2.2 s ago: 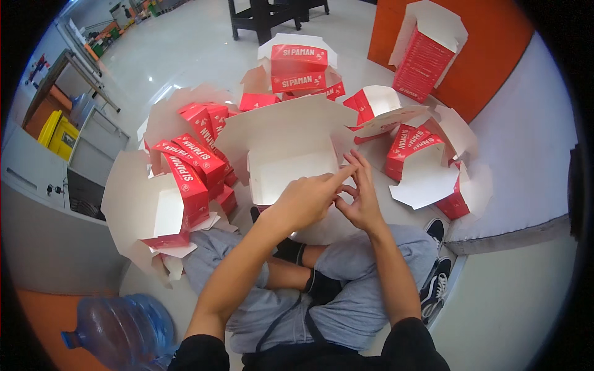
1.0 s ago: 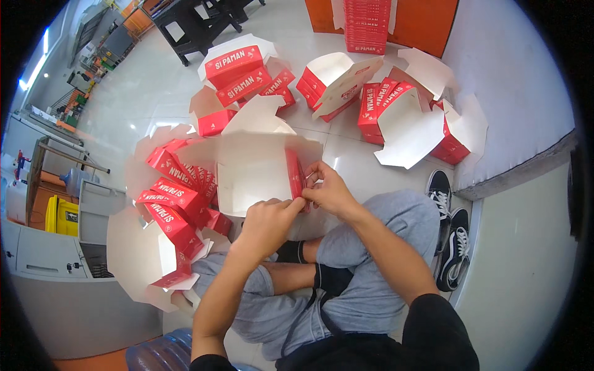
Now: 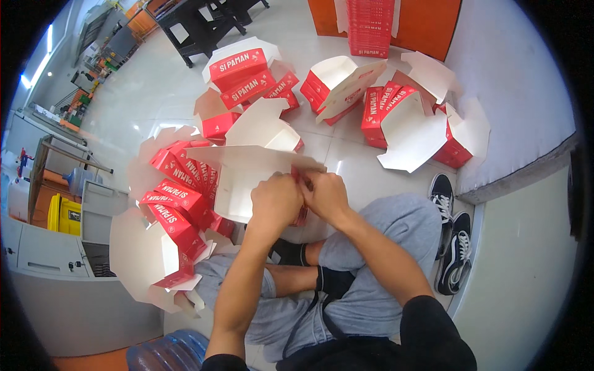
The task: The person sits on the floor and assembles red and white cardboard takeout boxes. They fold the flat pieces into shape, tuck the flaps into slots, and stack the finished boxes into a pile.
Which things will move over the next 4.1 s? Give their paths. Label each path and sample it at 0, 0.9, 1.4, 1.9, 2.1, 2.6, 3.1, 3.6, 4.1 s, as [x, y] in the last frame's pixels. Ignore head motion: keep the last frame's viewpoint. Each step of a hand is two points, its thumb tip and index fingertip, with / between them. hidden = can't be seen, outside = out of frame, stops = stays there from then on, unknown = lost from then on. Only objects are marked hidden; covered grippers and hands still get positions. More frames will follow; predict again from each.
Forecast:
red and white takeout box: [252, 179] [260, 180] [272, 176] [239, 189] [239, 189] hidden hidden hidden hidden
red and white takeout box: [409, 130] [409, 130] [414, 122] [378, 99] [267, 182] [271, 163] [253, 169] [255, 161] [259, 162]
left hand: [293, 182]/[285, 188] [226, 189]/[223, 189] [227, 192]/[242, 184] [215, 203]/[215, 176] [228, 200]/[231, 174] [230, 184]/[227, 180] [298, 207]/[299, 175] [290, 205]/[298, 193] [293, 206]/[298, 198]
right hand: [298, 179]/[302, 180] [345, 151]/[352, 145] [431, 130]/[434, 131] [489, 96]/[482, 81] [334, 132]/[314, 118] [319, 136]/[326, 124] [308, 167]/[307, 157] [302, 179]/[302, 157] [302, 188]/[299, 162]

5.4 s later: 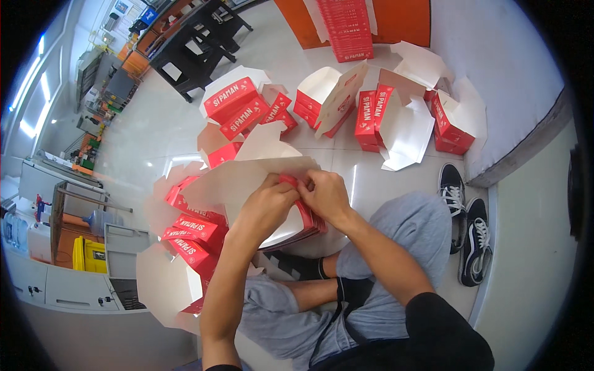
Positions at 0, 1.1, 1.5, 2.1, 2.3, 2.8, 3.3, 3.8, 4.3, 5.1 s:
red and white takeout box: [401, 125] [404, 111] [353, 49] [243, 188] [234, 194] [237, 187] [245, 189] [249, 194] [254, 188] [256, 190]
left hand: [288, 202]/[293, 198] [247, 282]/[247, 278] [223, 264]/[214, 252] [229, 217]/[230, 211] [235, 224]/[223, 220] [289, 215]/[292, 194] [290, 223]/[296, 206] [299, 230]/[305, 217] [272, 193]/[278, 187] [292, 198]/[295, 188]
right hand: [299, 182]/[306, 185] [389, 111]/[388, 110] [368, 142]/[361, 129] [293, 225]/[274, 220] [291, 221]/[267, 210] [304, 198]/[285, 153] [304, 197]/[297, 162] [302, 197]/[298, 167] [296, 185]/[302, 178] [298, 173]/[301, 171]

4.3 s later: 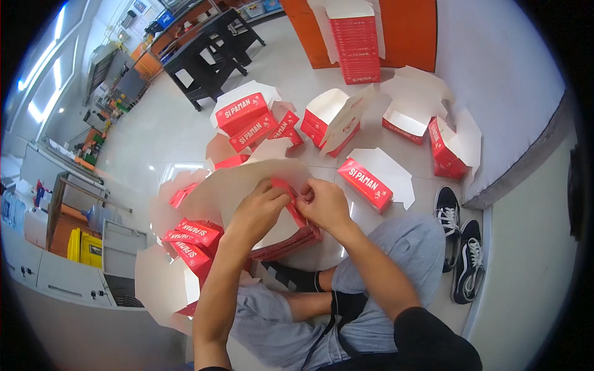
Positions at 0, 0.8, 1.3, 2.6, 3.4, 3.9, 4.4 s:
red and white takeout box: [373, 181] [373, 181] [373, 181] [272, 183] [257, 186] [258, 192] [254, 189]
left hand: [277, 206]/[283, 201] [295, 211]/[299, 203] [235, 234]/[227, 228] [229, 234]/[223, 221] [285, 226]/[288, 213] [294, 236]/[296, 225] [288, 237]/[291, 227]
right hand: [299, 200]/[306, 194] [302, 189]/[305, 187] [314, 183]/[324, 182] [279, 221]/[270, 195] [298, 203]/[296, 177] [302, 211]/[298, 182] [299, 217]/[297, 194]

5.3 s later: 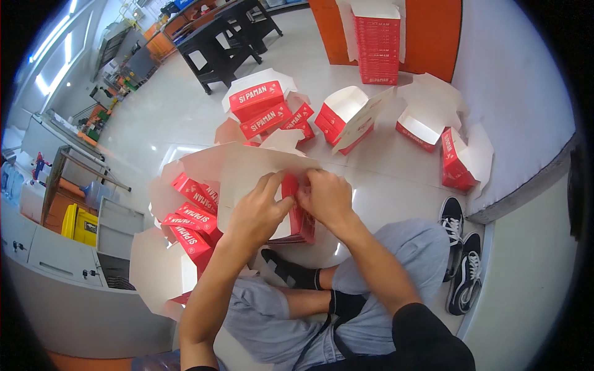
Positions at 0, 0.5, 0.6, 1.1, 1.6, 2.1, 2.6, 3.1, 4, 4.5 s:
red and white takeout box: [260, 190] [255, 188] [255, 189] [258, 191] [261, 195] [275, 189] [284, 188] [283, 195] [265, 202] hidden
red and white takeout box: [169, 274] [169, 274] [169, 274] [169, 274] [169, 274] [169, 274] [169, 274] [169, 274] [151, 278] [241, 173]
stack of nested red takeout boxes: [297, 235] [297, 235] [297, 235] [297, 235] [297, 235] [262, 243] [283, 242] [285, 243] [273, 250] [273, 250]
left hand: [282, 207]/[286, 202] [289, 210]/[292, 206] [294, 210]/[298, 200] [302, 229]/[295, 206] [226, 203]/[224, 201] [236, 200]/[250, 200] [240, 203]/[262, 202] [238, 206]/[265, 198] [161, 283]/[158, 280] [219, 255]/[215, 249]
right hand: [303, 188]/[310, 184] [300, 186]/[307, 190] [301, 185]/[307, 188] [301, 192]/[308, 193] [295, 196]/[302, 200] [320, 175]/[312, 172] [326, 174]/[316, 172] [322, 190]/[321, 176] outside [328, 283]/[337, 190]

